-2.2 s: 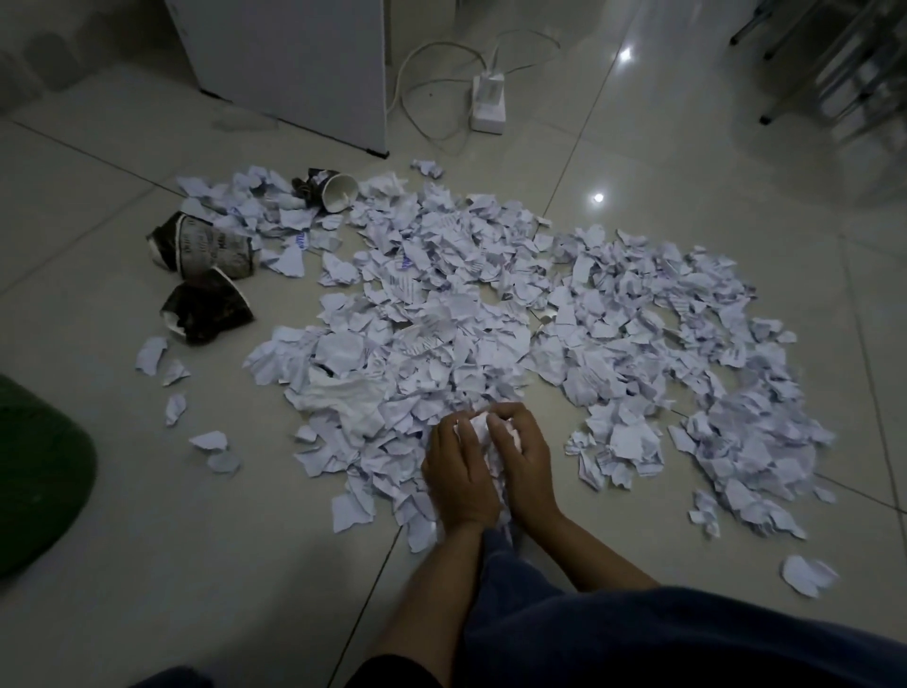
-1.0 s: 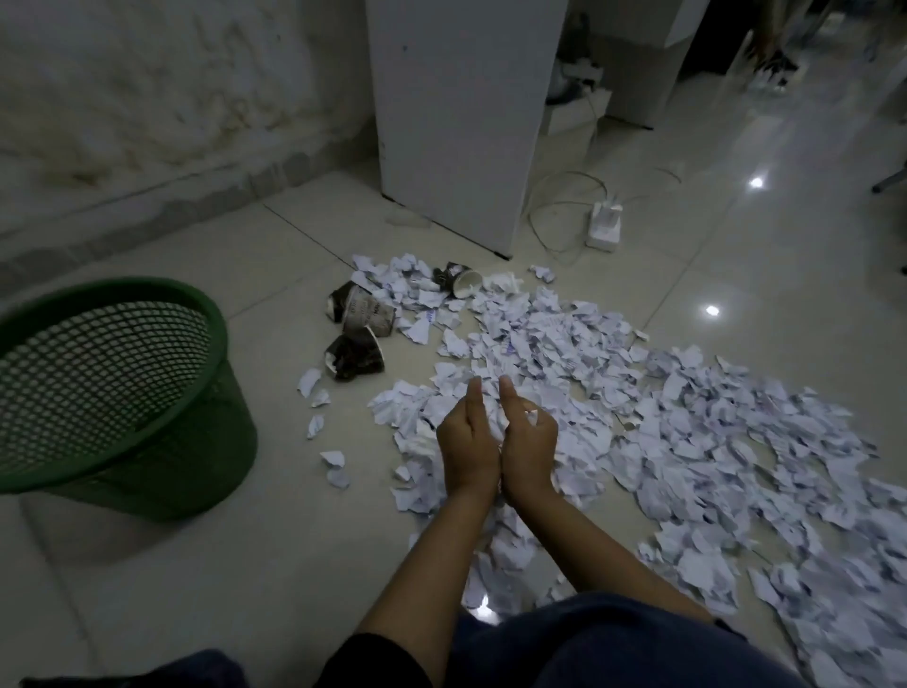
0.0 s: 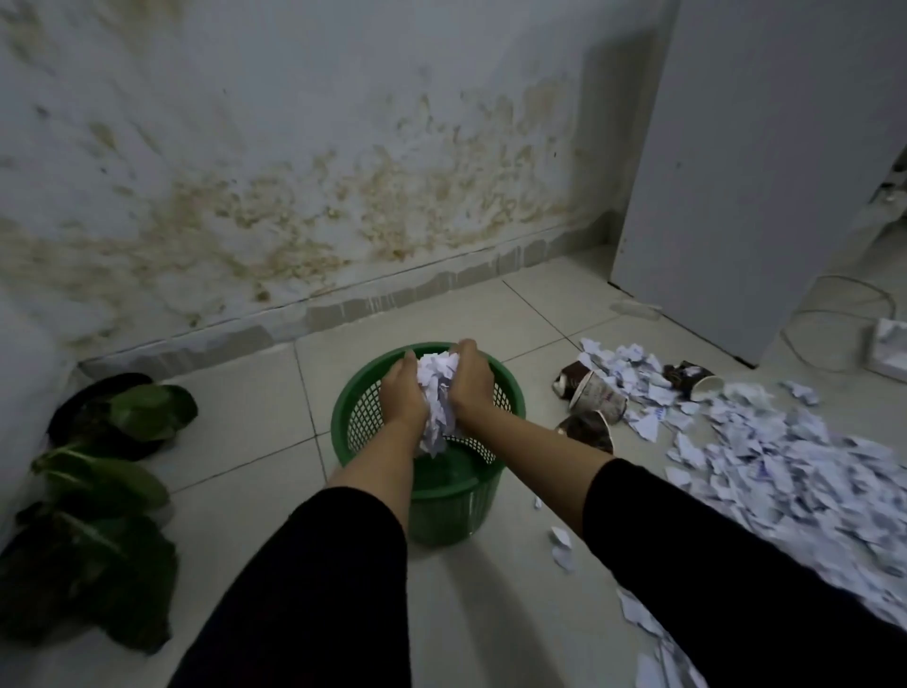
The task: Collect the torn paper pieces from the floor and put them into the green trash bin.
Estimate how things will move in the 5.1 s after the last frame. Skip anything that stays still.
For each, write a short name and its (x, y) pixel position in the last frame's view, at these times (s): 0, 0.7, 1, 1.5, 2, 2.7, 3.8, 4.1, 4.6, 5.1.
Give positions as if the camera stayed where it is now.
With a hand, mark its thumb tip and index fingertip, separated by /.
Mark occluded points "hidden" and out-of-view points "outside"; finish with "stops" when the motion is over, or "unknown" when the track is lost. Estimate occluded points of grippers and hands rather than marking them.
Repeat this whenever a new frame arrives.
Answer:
handful of torn white paper: (437, 390) (437, 464) stops
handful of torn white paper: hidden hidden hidden hidden hidden hidden outside outside (767, 659) (754, 650)
left hand: (409, 352)/(426, 362) (399, 344)/(430, 388) (400, 347)/(427, 373) (429, 345)/(446, 382) (562, 315)/(576, 337) outside outside/(651, 618) (758, 678)/(707, 618) (743, 608)/(718, 551) (735, 607)/(707, 570)
right hand: (451, 358)/(447, 361) (456, 351)/(439, 362) (475, 346)/(449, 364) (485, 335)/(455, 367) (626, 330)/(593, 349) outside outside outside (782, 678)/(825, 635) (788, 631)/(788, 590)

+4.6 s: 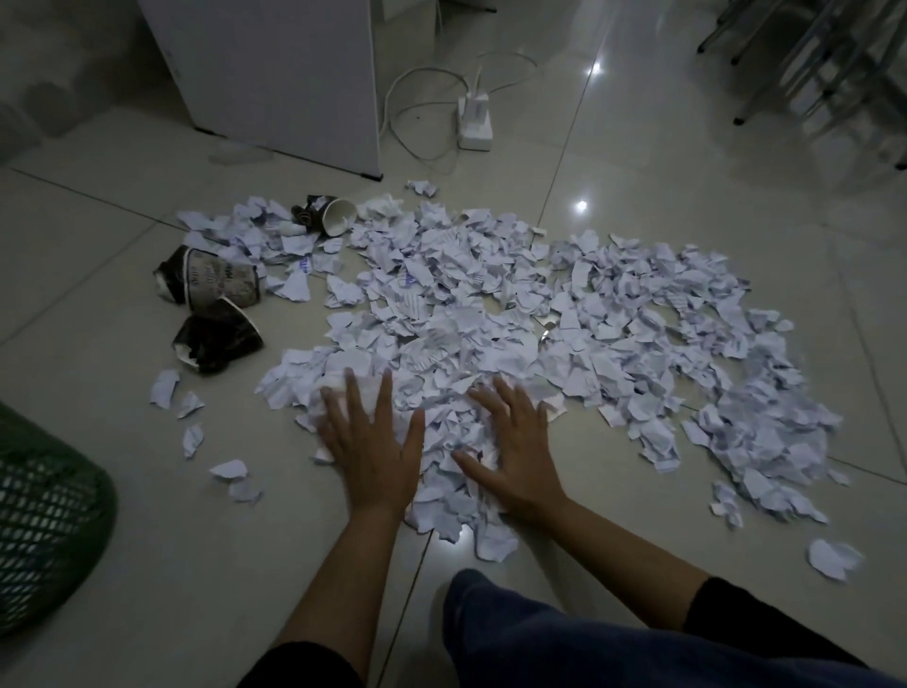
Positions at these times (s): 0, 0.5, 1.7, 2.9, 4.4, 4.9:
handful of torn white paper: (446, 440) (433, 443) (431, 403) (304, 255) outside outside
left hand: (418, 411)/(385, 375) (404, 420)/(382, 398) (384, 384)/(389, 372) (214, 204)/(294, 270) outside outside
right hand: (457, 448)/(476, 389) (448, 408)/(443, 371) (413, 387)/(431, 394) (297, 197)/(322, 268) outside outside

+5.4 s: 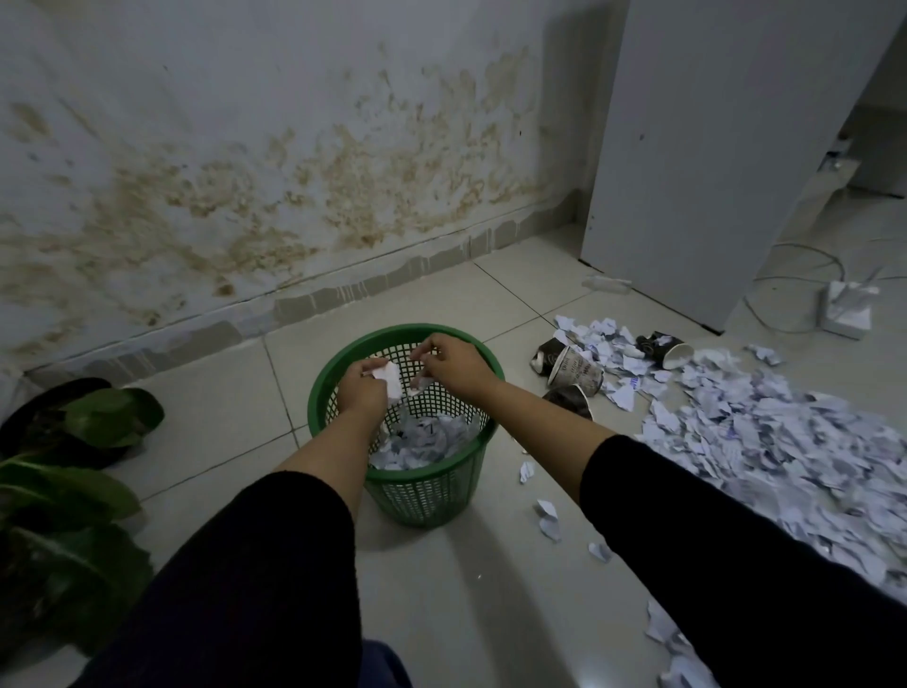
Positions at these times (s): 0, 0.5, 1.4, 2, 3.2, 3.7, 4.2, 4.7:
left hand: (373, 382)/(385, 362) (384, 371)/(402, 359) (385, 325)/(407, 349) (451, 302)/(469, 297) (769, 419)/(771, 437) outside/(781, 654) outside/(903, 662) outside
right hand: (427, 354)/(418, 358) (434, 343)/(417, 349) (453, 318)/(431, 343) (512, 289)/(481, 308) outside/(899, 419) outside outside outside

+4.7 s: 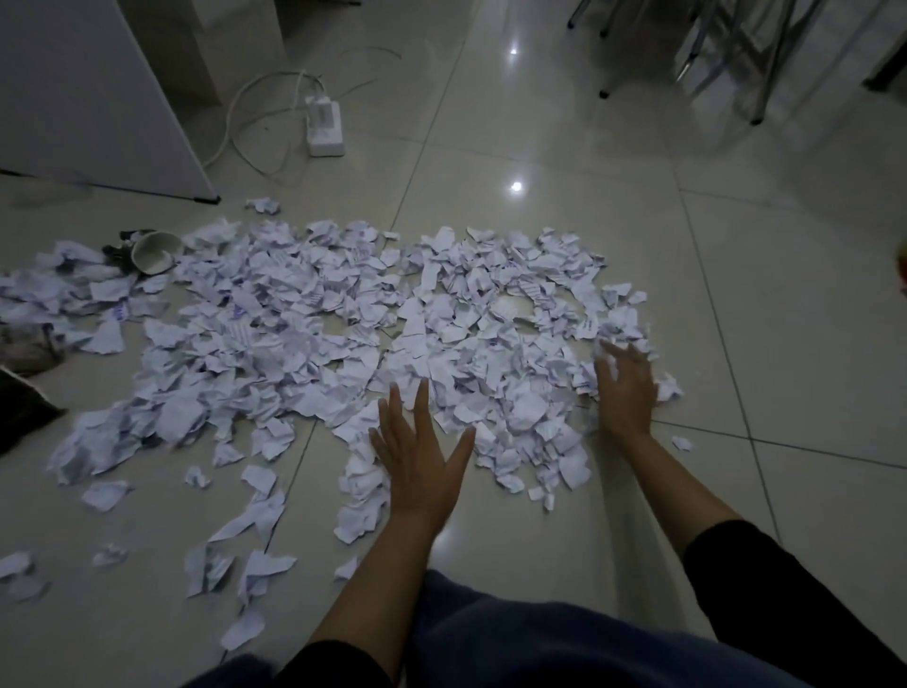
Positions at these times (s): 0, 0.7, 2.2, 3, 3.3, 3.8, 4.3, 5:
handful of torn white paper: (517, 418) (495, 430) (437, 418) (128, 345) outside hidden outside outside
left hand: (474, 425)/(424, 378) (469, 409)/(448, 379) (406, 389)/(438, 408) (60, 306)/(123, 363) outside unknown
right hand: (597, 356)/(601, 347) (509, 390)/(503, 367) (435, 387)/(439, 431) (118, 286)/(160, 348) outside unknown

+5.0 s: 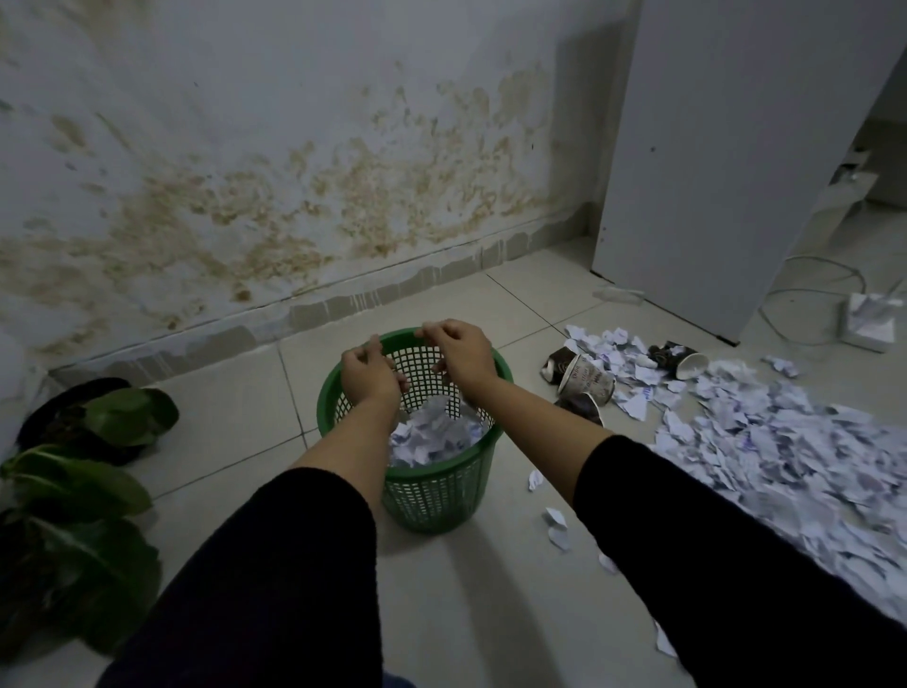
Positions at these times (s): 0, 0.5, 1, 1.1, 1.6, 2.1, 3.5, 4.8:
handful of torn white paper: hidden hidden hidden hidden hidden outside (835, 657) (812, 642)
left hand: (368, 338)/(377, 350) (359, 331)/(392, 348) (390, 336)/(418, 352) (400, 326)/(425, 338) (636, 355)/(652, 373) outside/(687, 630) (862, 675)/(766, 586) (807, 598)/(815, 606)
right hand: (432, 325)/(420, 339) (442, 300)/(409, 351) (471, 294)/(435, 325) (482, 291)/(447, 319) (823, 357)/(778, 388) outside (897, 622)/(887, 600) (837, 611)/(808, 616)

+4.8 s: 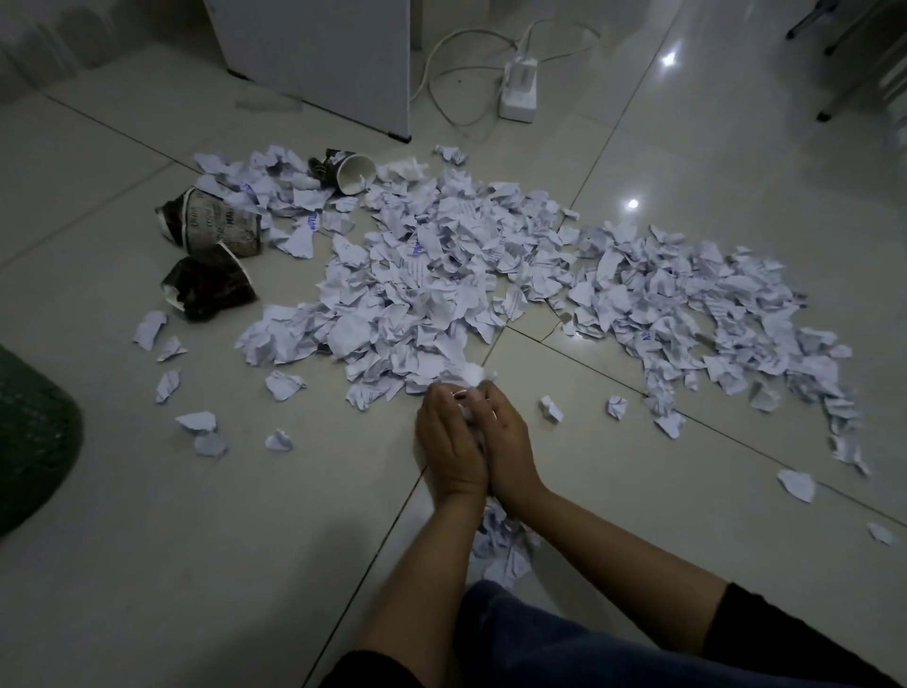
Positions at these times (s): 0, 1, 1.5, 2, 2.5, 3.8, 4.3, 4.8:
handful of torn white paper: (471, 418) (442, 355) (256, 159) outside outside outside stops
left hand: (446, 388)/(464, 388) (377, 320)/(428, 368) (63, 65)/(220, 142) outside outside outside (136, 176)/(139, 191) (508, 606)/(449, 477)
right hand: (468, 389)/(453, 403) (439, 311)/(467, 366) (228, 67)/(246, 141) outside outside outside (254, 105)/(238, 134) (548, 464)/(550, 543)

